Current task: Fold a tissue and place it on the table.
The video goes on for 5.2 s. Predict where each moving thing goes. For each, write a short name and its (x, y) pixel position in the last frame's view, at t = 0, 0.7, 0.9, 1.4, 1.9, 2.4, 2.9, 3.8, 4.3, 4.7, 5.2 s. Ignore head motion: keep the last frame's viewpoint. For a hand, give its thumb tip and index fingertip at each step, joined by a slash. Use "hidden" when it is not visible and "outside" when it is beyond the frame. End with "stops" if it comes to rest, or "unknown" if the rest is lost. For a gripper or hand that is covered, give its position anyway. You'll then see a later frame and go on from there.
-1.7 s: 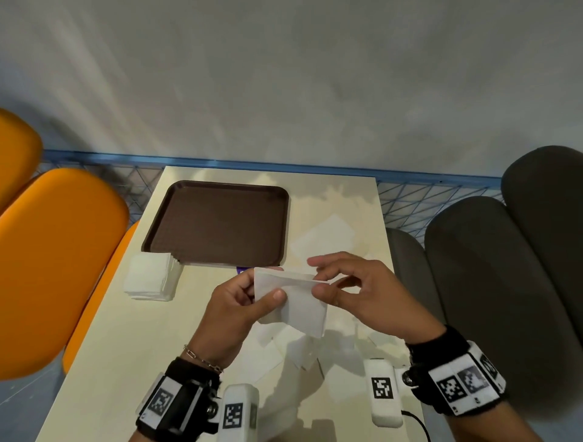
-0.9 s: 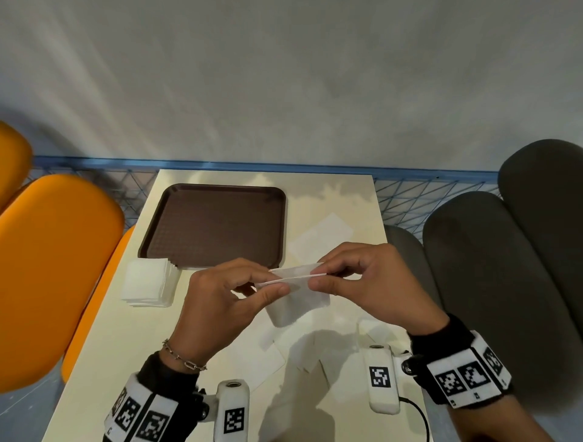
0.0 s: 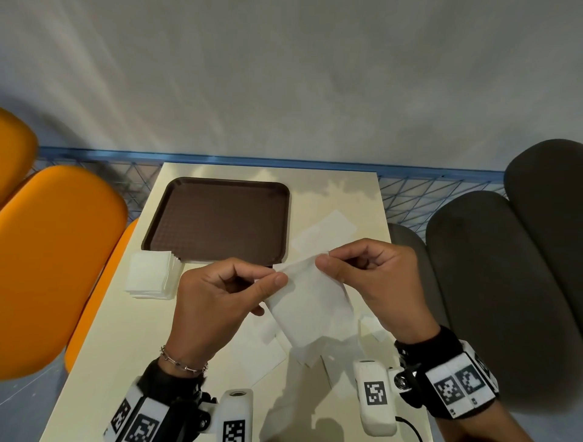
white paper tissue: (307, 301) (305, 295) (303, 295) (296, 293) (290, 290) (285, 287) (267, 292) (170, 289) (152, 280) (151, 268) (153, 272)
left hand: (275, 282)/(271, 276) (276, 276)/(266, 273) (274, 277)/(263, 274) (263, 267)/(255, 243) (266, 269)/(271, 273) (257, 271)/(263, 269) (252, 302)/(248, 320) (140, 297)/(142, 294) (130, 283)/(130, 283) (131, 268)/(128, 267) (133, 271)/(128, 272)
right hand: (325, 264)/(331, 258) (323, 261)/(328, 253) (320, 258)/(320, 238) (313, 256)/(311, 252) (305, 255)/(304, 254) (301, 255)/(300, 256) (285, 264)/(283, 265) (182, 264)/(182, 266) (158, 258)/(164, 257) (161, 269)/(166, 262) (166, 271)/(175, 261)

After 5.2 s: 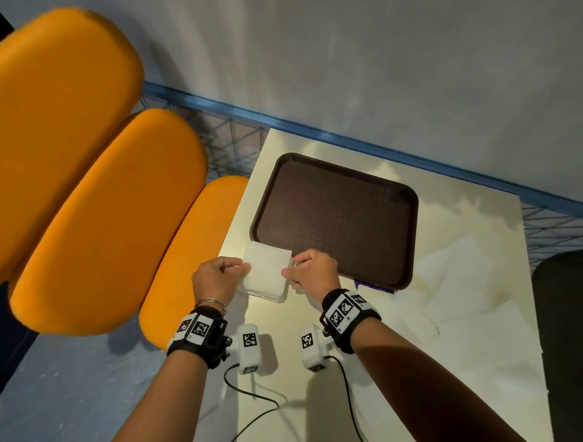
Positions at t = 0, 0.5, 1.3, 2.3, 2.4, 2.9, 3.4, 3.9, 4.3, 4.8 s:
white paper tissue: hidden (362, 345) (380, 371) (415, 347) (408, 344) (391, 335) (396, 342) (392, 342) (388, 335) (391, 351)
left hand: (247, 264)/(240, 263) (316, 300)/(306, 292) (375, 358)/(364, 347) (400, 332)/(389, 312) (395, 329)/(385, 314) (370, 315)/(368, 302) (378, 326)/(375, 307) (377, 326)/(374, 304) (367, 321)/(367, 303) (371, 321)/(370, 308)
right hand: (285, 274)/(295, 264) (374, 375)/(371, 332) (405, 380)/(418, 333) (450, 364)/(455, 357) (441, 362)/(446, 356) (426, 346)/(430, 346) (428, 314)/(431, 304) (420, 318)/(423, 308) (416, 315)/(420, 303) (413, 317)/(415, 311)

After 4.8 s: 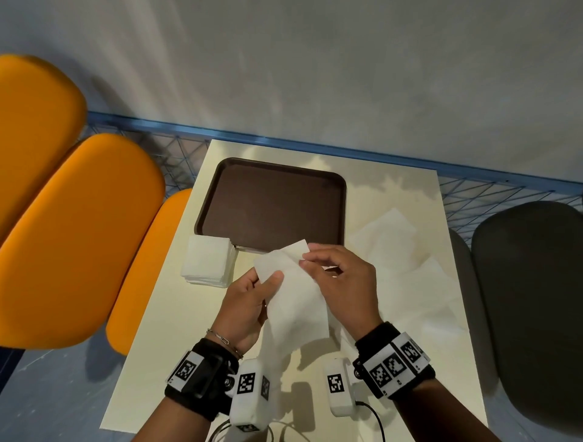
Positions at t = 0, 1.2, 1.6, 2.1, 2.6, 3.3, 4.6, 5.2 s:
white paper tissue: (295, 296) (317, 311) (345, 336) (347, 325) (331, 324) (303, 315) (313, 300) (284, 304)
left hand: (278, 275)/(282, 268) (310, 288)/(319, 286) (355, 322)/(352, 313) (341, 317)/(332, 315) (315, 299)/(312, 292) (292, 286)/(287, 272) (285, 263)/(291, 262) (253, 270)/(257, 272)
right hand: (305, 263)/(306, 258) (350, 316)/(351, 311) (374, 324)/(377, 332) (381, 358)/(369, 322) (339, 294)/(344, 297) (316, 285)/(316, 270) (343, 277)/(345, 272) (296, 292)/(304, 299)

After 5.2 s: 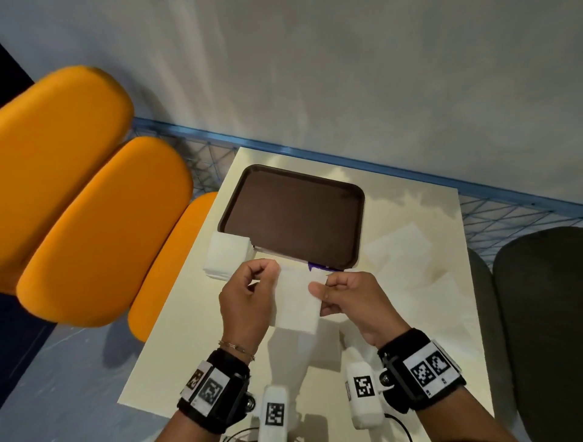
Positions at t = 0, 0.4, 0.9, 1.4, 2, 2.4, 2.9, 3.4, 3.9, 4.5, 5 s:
white paper tissue: (297, 299) (257, 285) (230, 252) stops
white paper tissue: hidden hidden hidden hidden hidden (321, 309) (326, 309) (330, 331) (356, 328) (336, 318) (317, 314)
left hand: (270, 264)/(274, 266) (229, 260)/(231, 259) (217, 245)/(212, 248) (215, 253)/(211, 249) (216, 253)/(204, 243) (258, 278)/(254, 270) (325, 332)/(301, 310) (325, 312)/(326, 310) (342, 295)/(343, 296) (319, 284)/(324, 272) (304, 294)/(308, 279)
right hand: (309, 289)/(316, 296) (263, 297)/(269, 292) (236, 272)/(240, 266) (237, 273)/(243, 263) (252, 289)/(261, 277) (324, 346)/(332, 307) (324, 350)/(338, 309) (356, 338)/(351, 294) (385, 326)/(372, 325) (354, 305)/(372, 320) (335, 297)/(352, 310)

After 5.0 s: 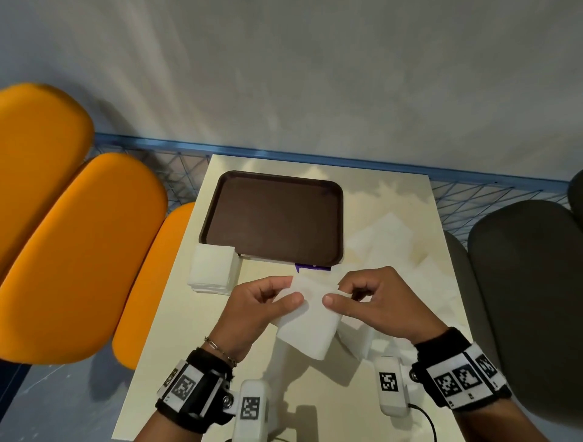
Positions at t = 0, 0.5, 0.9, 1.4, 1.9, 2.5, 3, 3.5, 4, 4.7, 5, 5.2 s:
white paper tissue: (312, 316) (314, 305) (322, 311) (325, 308) (332, 299) (327, 308) (327, 310) (324, 313) (310, 311) (256, 301) (227, 292) (215, 286)
left hand: (296, 298)/(298, 282) (299, 288)/(296, 279) (307, 295)/(304, 283) (301, 282)/(300, 263) (310, 286)/(310, 264) (299, 285)/(310, 283) (301, 284)/(317, 286) (298, 286)/(311, 289) (283, 286)/(296, 290) (226, 280)/(237, 286) (200, 274)/(209, 281) (190, 270)/(198, 273)
right hand: (327, 297)/(345, 307) (326, 282)/(333, 292) (325, 283)/(325, 283) (331, 279)/(332, 282) (335, 269)/(337, 271) (329, 279)/(330, 281) (327, 280)/(330, 281) (322, 286)/(325, 274) (334, 281)/(334, 268) (272, 299)/(277, 276) (242, 308)/(243, 289) (231, 308)/(232, 294)

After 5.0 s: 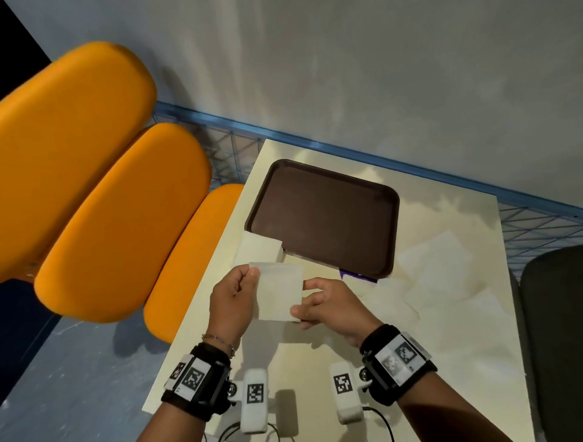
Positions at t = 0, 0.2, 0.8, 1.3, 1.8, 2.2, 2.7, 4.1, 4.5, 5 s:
white paper tissue: (278, 292) (263, 281) (261, 255) stops
white paper tissue: hidden hidden (385, 306) (385, 306) (385, 306) (399, 328) (424, 335) (456, 383) (445, 370) (440, 346)
left hand: (252, 268)/(261, 277) (241, 260)/(248, 265) (247, 248)/(246, 247) (249, 250)/(237, 242) (335, 300)/(332, 291) (382, 323)/(360, 295) (407, 332)/(401, 323) (441, 375)/(403, 352) (421, 357)/(409, 333) (399, 298)/(399, 277)
right hand: (292, 312)/(293, 291) (277, 307)/(278, 293) (271, 264)/(274, 267) (267, 265)/(278, 266) (390, 357)/(395, 339) (415, 390)/(420, 357) (429, 370)/(439, 333) (476, 405)/(468, 372) (445, 341)/(445, 345) (435, 316)/(438, 322)

